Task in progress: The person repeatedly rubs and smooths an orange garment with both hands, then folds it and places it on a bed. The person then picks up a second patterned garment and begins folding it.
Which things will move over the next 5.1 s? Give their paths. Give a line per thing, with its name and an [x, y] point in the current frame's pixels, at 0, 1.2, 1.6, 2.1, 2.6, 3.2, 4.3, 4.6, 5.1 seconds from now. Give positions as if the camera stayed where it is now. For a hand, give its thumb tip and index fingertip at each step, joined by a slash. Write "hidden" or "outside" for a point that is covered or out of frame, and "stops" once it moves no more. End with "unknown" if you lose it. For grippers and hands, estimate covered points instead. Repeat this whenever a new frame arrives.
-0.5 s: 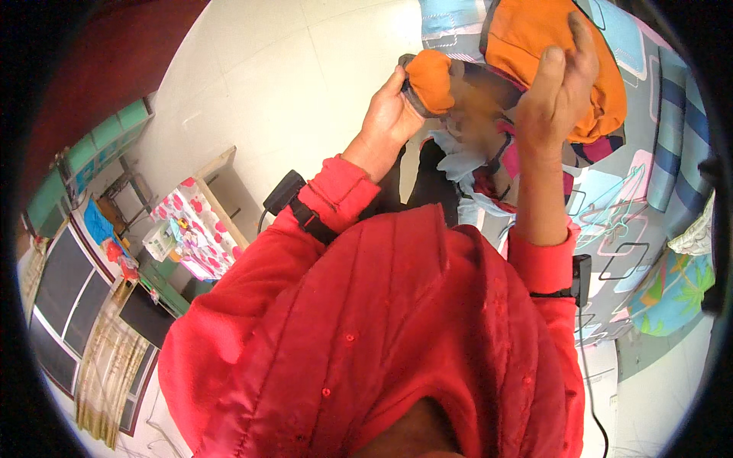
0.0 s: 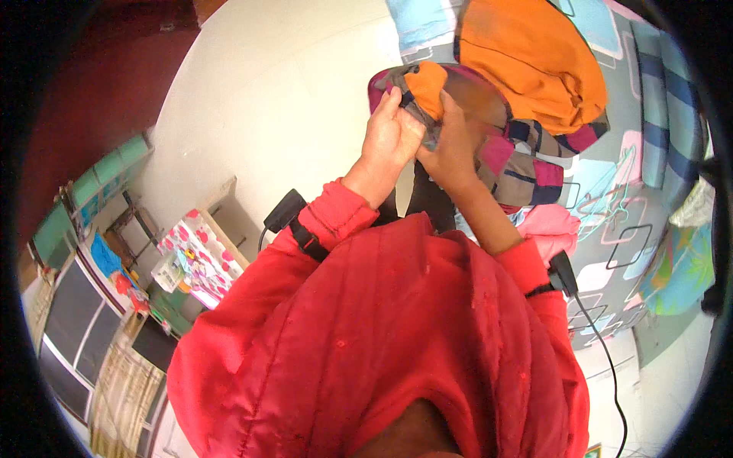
patterned jacket with orange lining: [504, 97] [538, 144] [539, 144] [514, 112] [572, 125] [193, 156] [248, 207] [206, 293] [287, 411]
left hand: [386, 85]/[410, 74] [476, 149]/[482, 156] [481, 184]/[469, 185] [379, 146]/[387, 137] [489, 117]/[543, 109] [103, 179]/[90, 167] [180, 202]/[184, 189] [99, 269]/[94, 260] [140, 447]/[142, 449]
right hand: [432, 129]/[446, 101] [492, 179]/[489, 169] [474, 191]/[468, 181] [557, 138]/[557, 143] [500, 165]/[521, 119] unknown

